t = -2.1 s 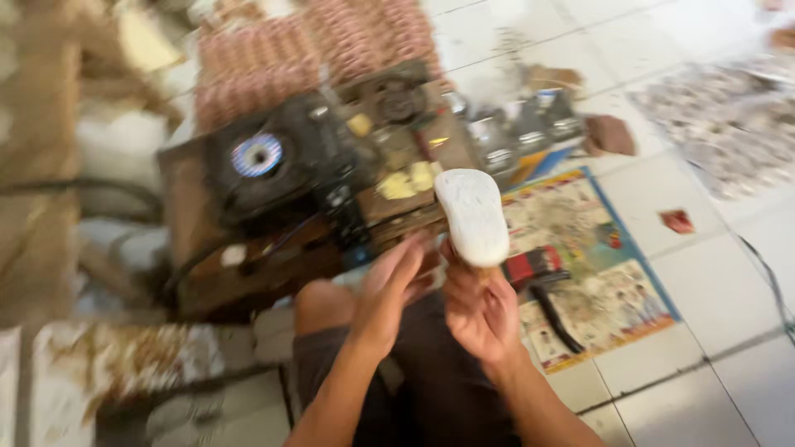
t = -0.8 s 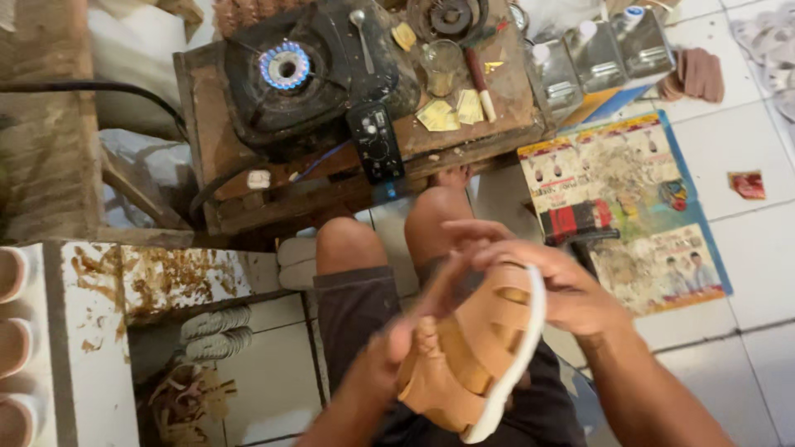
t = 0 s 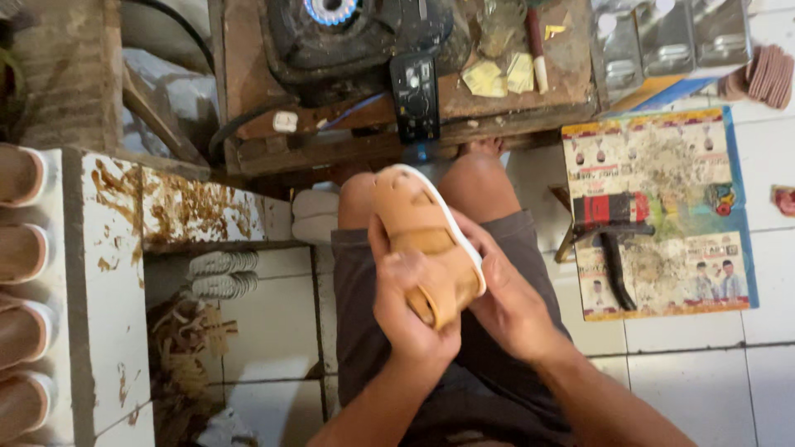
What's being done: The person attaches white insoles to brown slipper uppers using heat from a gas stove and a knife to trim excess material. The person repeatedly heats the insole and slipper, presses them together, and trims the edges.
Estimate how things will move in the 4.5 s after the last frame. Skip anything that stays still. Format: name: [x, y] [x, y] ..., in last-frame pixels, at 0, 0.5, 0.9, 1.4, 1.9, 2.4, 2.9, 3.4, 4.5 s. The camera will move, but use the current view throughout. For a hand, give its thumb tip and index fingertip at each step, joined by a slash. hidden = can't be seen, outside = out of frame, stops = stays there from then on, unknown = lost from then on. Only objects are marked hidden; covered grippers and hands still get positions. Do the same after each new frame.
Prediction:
tan sandal with white sole: [426, 245] [441, 256] [456, 274] [454, 272] [446, 275] [623, 169] [630, 170] [625, 141] [468, 219]
left hand: [407, 260]/[394, 191] [455, 252]/[410, 200] [478, 277]/[434, 218] [470, 270]/[413, 240] [448, 270]/[405, 233] [477, 255]/[470, 212] [489, 249]/[492, 222] [539, 181]/[539, 162] [473, 235]/[466, 194]
right hand: [492, 256]/[445, 216] [475, 316]/[463, 227] [485, 346]/[476, 242] [495, 346]/[467, 255] [466, 351]/[464, 244] [649, 170]/[626, 166] [647, 182]/[687, 169] [643, 173]/[610, 165] [483, 221]/[466, 171]

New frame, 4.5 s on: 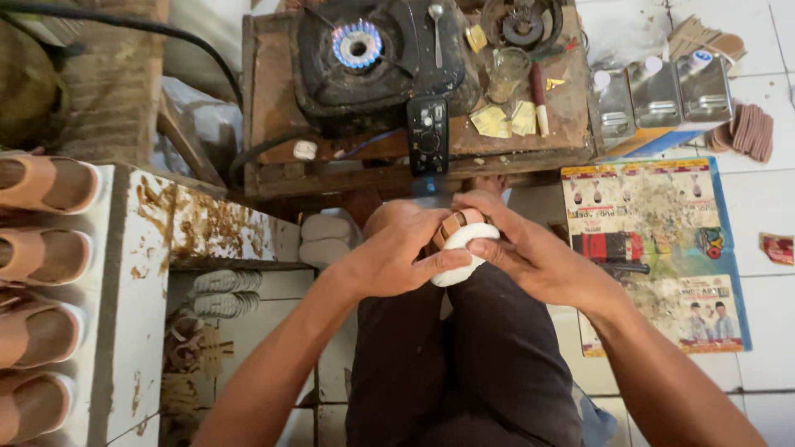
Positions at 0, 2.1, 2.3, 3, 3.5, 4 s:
tan sandal upper on a last: hidden hidden outside [462, 271] [471, 225] [491, 109]

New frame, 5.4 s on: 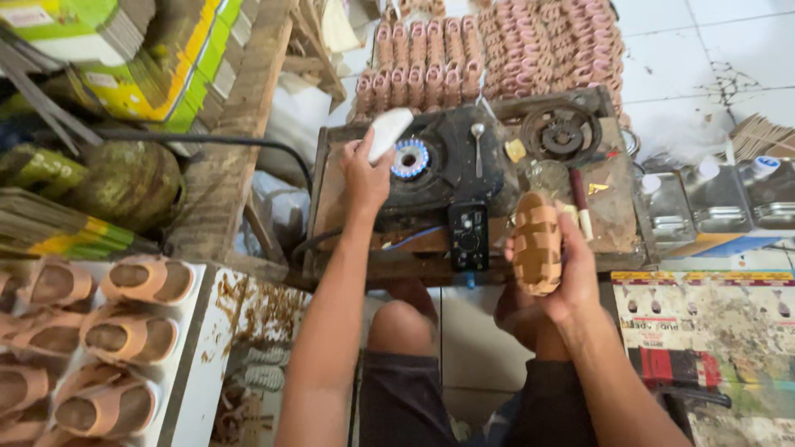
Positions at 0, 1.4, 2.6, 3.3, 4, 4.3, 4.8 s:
tan sandal upper on a last: [537, 243] [511, 237] [363, 113] [359, 119] [498, 265] [491, 355] [457, 382]
white ribbed sole: [389, 133] [346, 143] [412, 245] [413, 243] [408, 279] [432, 337] [424, 372]
left hand: [390, 156]/[367, 128] [360, 138]/[337, 134] [401, 229]/[415, 221] [400, 224]/[419, 217] [365, 261]/[403, 239] [388, 315]/[422, 279] [399, 365]/[428, 323]
right hand: [566, 214]/[531, 210] [535, 206]/[500, 206] [354, 122]/[370, 106] [348, 121]/[366, 113] [528, 232]/[479, 231] [482, 372]/[501, 313] [442, 421]/[484, 355]

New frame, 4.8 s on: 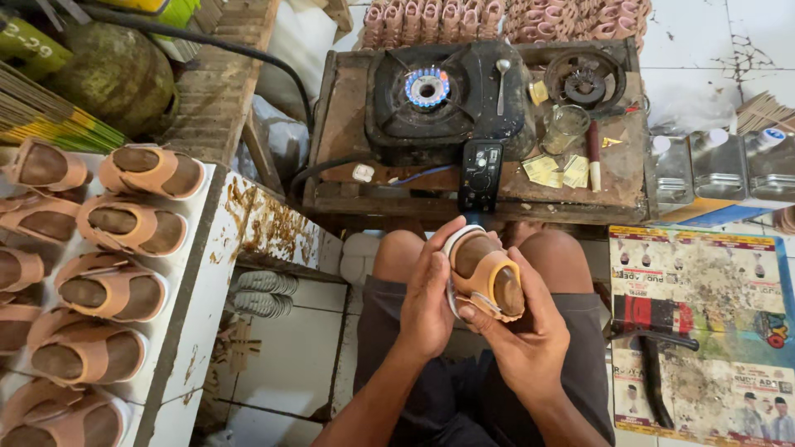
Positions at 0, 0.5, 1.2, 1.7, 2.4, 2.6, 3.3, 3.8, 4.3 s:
tan sandal upper on a last: [486, 277] [474, 317] [469, 335] [567, 212] [557, 186] [555, 190] [549, 195] stops
white ribbed sole: [457, 263] [454, 286] [449, 298] [427, 287] [413, 7] [392, 44] [390, 84] [414, 4] [373, 91]
left hand: [435, 254]/[462, 222] [424, 292]/[456, 261] [418, 302]/[448, 270] [415, 271]/[436, 265] [424, 5]/outside [407, 39]/[393, 27] [384, 79]/[387, 63] [425, 13]/outside [364, 88]/[358, 73]
right hand: [468, 310]/[514, 254] [449, 340]/[503, 290] [448, 359]/[497, 305] [619, 189]/[555, 176] [590, 158]/[549, 154] [587, 164]/[545, 160] [580, 168]/[540, 164] [578, 161]/[540, 157] [580, 160]/[537, 160]

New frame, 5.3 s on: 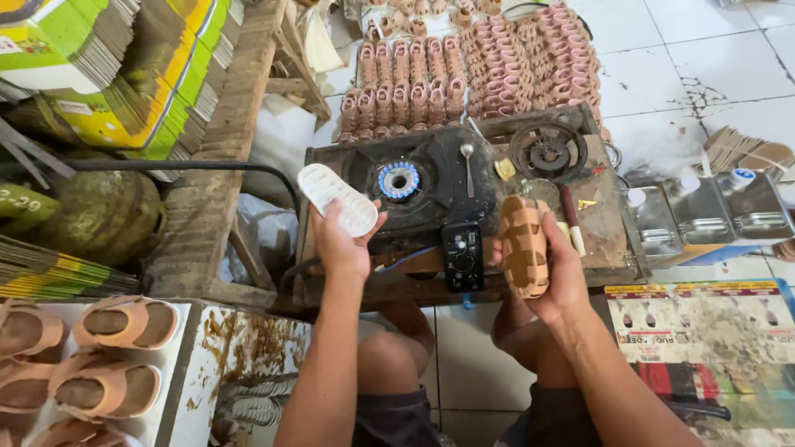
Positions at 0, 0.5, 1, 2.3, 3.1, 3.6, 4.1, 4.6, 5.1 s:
tan sandal upper on a last: [524, 246] [525, 241] [505, 239] [389, 174] [529, 423] outside outside outside outside
white ribbed sole: [338, 200] [323, 154] [375, 155] [376, 295] [457, 422] [450, 442] [449, 435] outside outside
left hand: [337, 200]/[330, 185] [339, 157]/[306, 150] [376, 176]/[339, 137] [342, 281]/[368, 262] [413, 404]/[439, 347] [425, 432]/[449, 381] outside/[449, 399] outside outside
right hand: [550, 216]/[515, 213] [551, 211]/[526, 200] [518, 211]/[491, 207] [378, 166]/[394, 162] outside/[544, 380] outside/[510, 409] outside/[504, 437] outside outside

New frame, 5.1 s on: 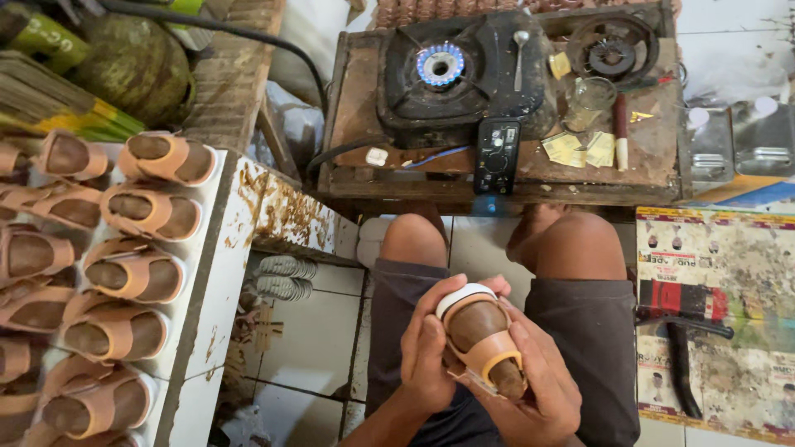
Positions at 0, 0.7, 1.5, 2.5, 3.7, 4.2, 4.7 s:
tan sandal upper on a last: [486, 346] [478, 323] [576, 262] [585, 166] outside [516, 84] [580, 258]
white ribbed sole: [463, 300] [451, 285] [464, 326] [403, 8] [434, 149] [435, 185] [444, 236]
left hand: [429, 321]/[462, 281] [422, 302]/[451, 264] [467, 326]/[471, 292] [414, 6]/outside [421, 131]/[431, 120] [398, 160]/[431, 148] [397, 209]/[433, 188]
right hand: [451, 360]/[512, 320] [454, 353]/[504, 297] [624, 245]/[569, 213] [632, 137]/[576, 129] outside [542, 53]/[509, 57] [615, 249]/[590, 214]

